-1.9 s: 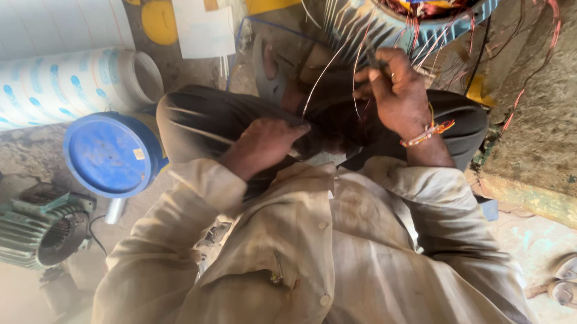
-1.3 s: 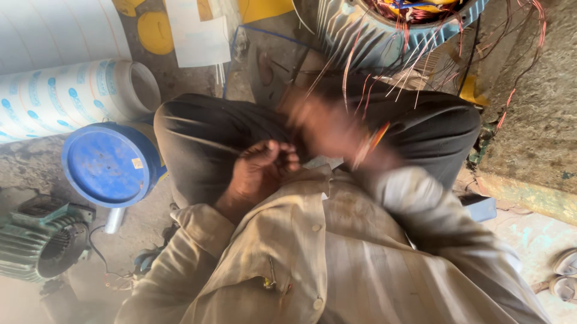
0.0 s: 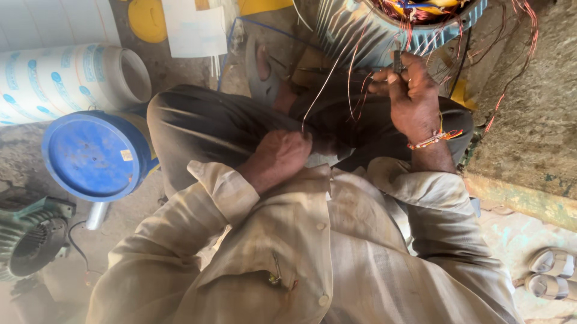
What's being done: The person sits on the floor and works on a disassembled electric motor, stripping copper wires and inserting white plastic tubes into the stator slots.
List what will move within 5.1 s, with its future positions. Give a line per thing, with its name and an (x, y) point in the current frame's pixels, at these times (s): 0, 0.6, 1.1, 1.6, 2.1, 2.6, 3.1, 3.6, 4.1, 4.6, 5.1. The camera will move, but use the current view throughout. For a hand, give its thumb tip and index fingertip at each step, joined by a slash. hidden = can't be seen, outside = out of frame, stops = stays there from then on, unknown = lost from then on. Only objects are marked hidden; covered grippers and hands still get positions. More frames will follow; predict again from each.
small metal scraping blade: (397, 59) (364, 53) (372, 56) (380, 60) (399, 50) (386, 76) (354, 47) (466, 99) outside (472, 164) (472, 164)
thin copper lead wire: (324, 84) (323, 88) (323, 85) (320, 78) (325, 74) (315, 75) (300, 85) (317, 87) (346, 76) (383, 60) hidden
left hand: (301, 146)/(301, 142) (279, 115)/(276, 116) (288, 142)/(287, 130) (294, 152)/(295, 147) (332, 162)/(328, 136) (291, 145)/(285, 140) (271, 134)/(268, 132) (291, 147)/(293, 148) (348, 113)/(352, 97) (382, 169)/(388, 160) (389, 190)/(396, 177)
right hand: (388, 77)/(392, 58) (366, 66)/(366, 42) (333, 99)/(325, 87) (377, 78)/(381, 53) (394, 66)/(403, 43) (378, 88)/(381, 68) (355, 63)/(352, 39) (353, 107)/(354, 89) (576, 158)/(570, 158) (433, 181)/(448, 179) (463, 207)/(464, 221)

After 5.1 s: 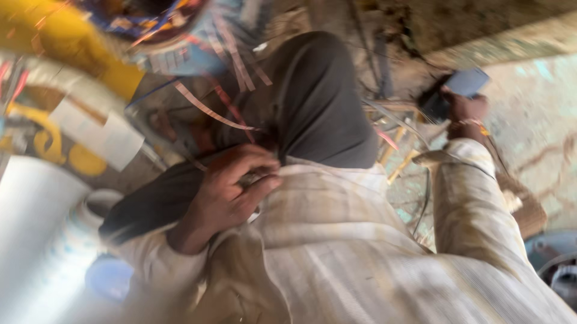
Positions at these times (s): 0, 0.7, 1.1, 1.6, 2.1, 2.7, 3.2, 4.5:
small metal scraping blade: (382, 65) (382, 65) (382, 65) hidden hidden hidden hidden (216, 129)
blue smartphone: (463, 85) (460, 90) (436, 90) (436, 90) (436, 90) (436, 90) (436, 90) hidden
thin copper lead wire: hidden hidden (168, 104) (212, 152) (172, 135) (127, 116) hidden hidden
curved stripped copper lead wire: (207, 110) (207, 110) (207, 110) (221, 117) (193, 114) (163, 112) hidden hidden
reddish copper lead wire strands: (227, 101) (227, 101) (227, 101) (227, 101) (227, 101) (227, 101) hidden (207, 91)
left hand: (276, 179)/(272, 165) (236, 148)/(237, 139) (220, 143)/(209, 134) (192, 82)/(183, 76) (115, 39)/(115, 47) (120, 23)/(106, 16) (133, 6)/(136, 12) (184, 118)/(187, 106)
right hand: (446, 87)/(464, 95) (450, 88)/(456, 88) (399, 81)/(406, 81) (381, 84)/(387, 84) (378, 78)/(385, 79) (386, 66)/(392, 67) (273, 39)/(268, 30) (195, 152)/(190, 140)

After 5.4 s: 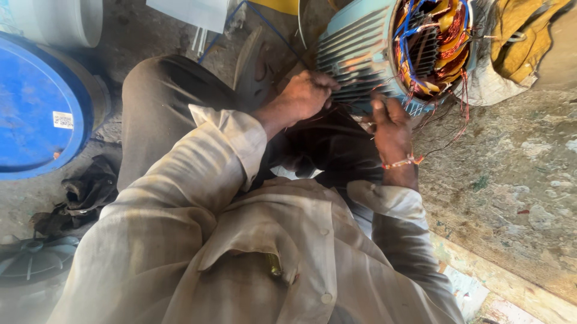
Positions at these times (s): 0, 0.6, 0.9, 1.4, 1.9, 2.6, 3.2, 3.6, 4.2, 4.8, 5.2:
small metal scraping blade: (379, 99) (399, 104) (385, 104) (400, 123) (423, 97) (414, 106) hidden hidden hidden hidden (399, 105)
reddish copper lead wire strands: (350, 110) (362, 112) (352, 112) (359, 107) (377, 126) (347, 107) (343, 98) (338, 113) (351, 107) (334, 115) (355, 107)
left hand: (328, 92)/(338, 91) (338, 125)/(349, 122) (338, 135)/(348, 130) (356, 149)/(358, 147) (350, 131)/(359, 131) (317, 142)/(325, 144) (312, 145)/(321, 146) (305, 149)/(312, 151) (303, 154)/(310, 156) (300, 160)/(306, 160) (311, 156)/(324, 145)
right hand: (375, 102)/(371, 98) (382, 97)/(381, 97) (371, 103)/(370, 103) (388, 127)/(379, 126) (412, 92)/(418, 84) (410, 111)/(406, 98) (364, 102)/(370, 73) (360, 107)/(367, 76) (339, 137)/(329, 107) (349, 114)/(351, 81) (387, 119)/(395, 100)

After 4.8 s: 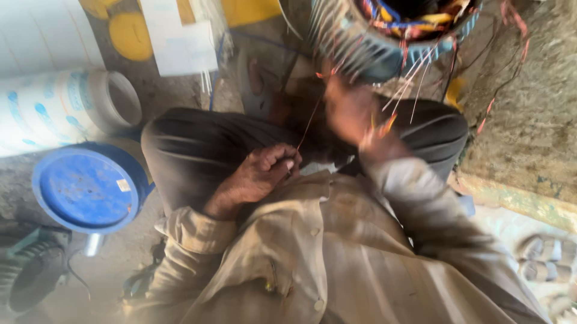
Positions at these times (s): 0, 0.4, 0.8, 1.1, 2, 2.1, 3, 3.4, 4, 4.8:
small metal scraping blade: hidden (386, 76) (342, 57) hidden hidden hidden hidden hidden hidden hidden
reddish copper lead wire strands: (313, 112) (330, 98) (318, 109) (321, 103) hidden hidden hidden (316, 110) (317, 129) (329, 111)
left hand: (291, 166)/(298, 164) (300, 159)/(310, 145) (303, 153)/(293, 152) (300, 156)/(292, 154) (283, 133)/(297, 138) (286, 131)/(300, 138) (305, 160)/(311, 156) (300, 170)/(300, 164) (306, 178)/(300, 176) (287, 159)/(294, 164)
right hand: (328, 106)/(318, 74) (377, 96)/(379, 72) (349, 82)/(344, 53) (318, 133)/(300, 105) (326, 88)/(322, 82) (328, 92)/(324, 84) (332, 88)/(334, 70) (370, 95)/(374, 71) (340, 122)/(329, 84) (325, 146)/(300, 120)

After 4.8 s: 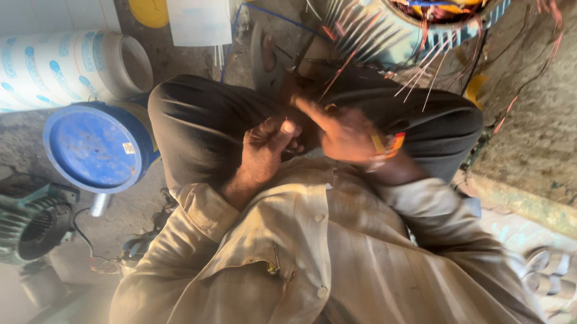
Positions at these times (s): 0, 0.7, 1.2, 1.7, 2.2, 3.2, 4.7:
reddish copper lead wire strands: (339, 72) (340, 69) (337, 73) (334, 85) (331, 89) (344, 78) (338, 71)
left hand: (290, 123)/(297, 130) (281, 124)/(290, 133) (294, 135)/(302, 137) (306, 146)/(308, 140) (310, 149)/(307, 140) (306, 150)/(305, 138) (306, 147)/(306, 131)
right hand: (333, 113)/(308, 84) (328, 103)/(318, 81) (338, 118)/(324, 93) (382, 58)/(381, 28) (356, 72)/(347, 37) (341, 104)/(332, 88) (340, 115)/(322, 83)

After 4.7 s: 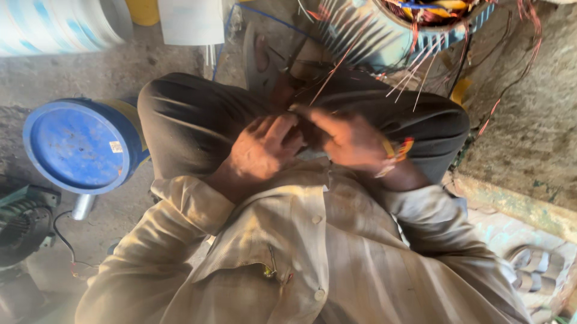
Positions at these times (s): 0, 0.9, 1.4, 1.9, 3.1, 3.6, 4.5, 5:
small metal scraping blade: hidden hidden (381, 65) hidden hidden (379, 43) hidden hidden
reddish copper lead wire strands: (330, 76) (331, 73) (329, 75) (334, 67) (326, 87) (328, 83) (332, 70) (318, 75)
left hand: (298, 151)/(298, 135) (281, 122)/(293, 128) (310, 132)/(313, 123) (310, 149)/(312, 139) (294, 133)/(301, 134) (304, 137)/(306, 132) (293, 114)/(289, 121) (286, 116)/(292, 113)
right hand: (331, 119)/(314, 87) (314, 115)/(295, 79) (380, 86)/(381, 56) (337, 87)/(317, 59) (349, 97)/(344, 71) (381, 60)/(384, 32) (329, 100)/(310, 76) (339, 98)/(332, 76)

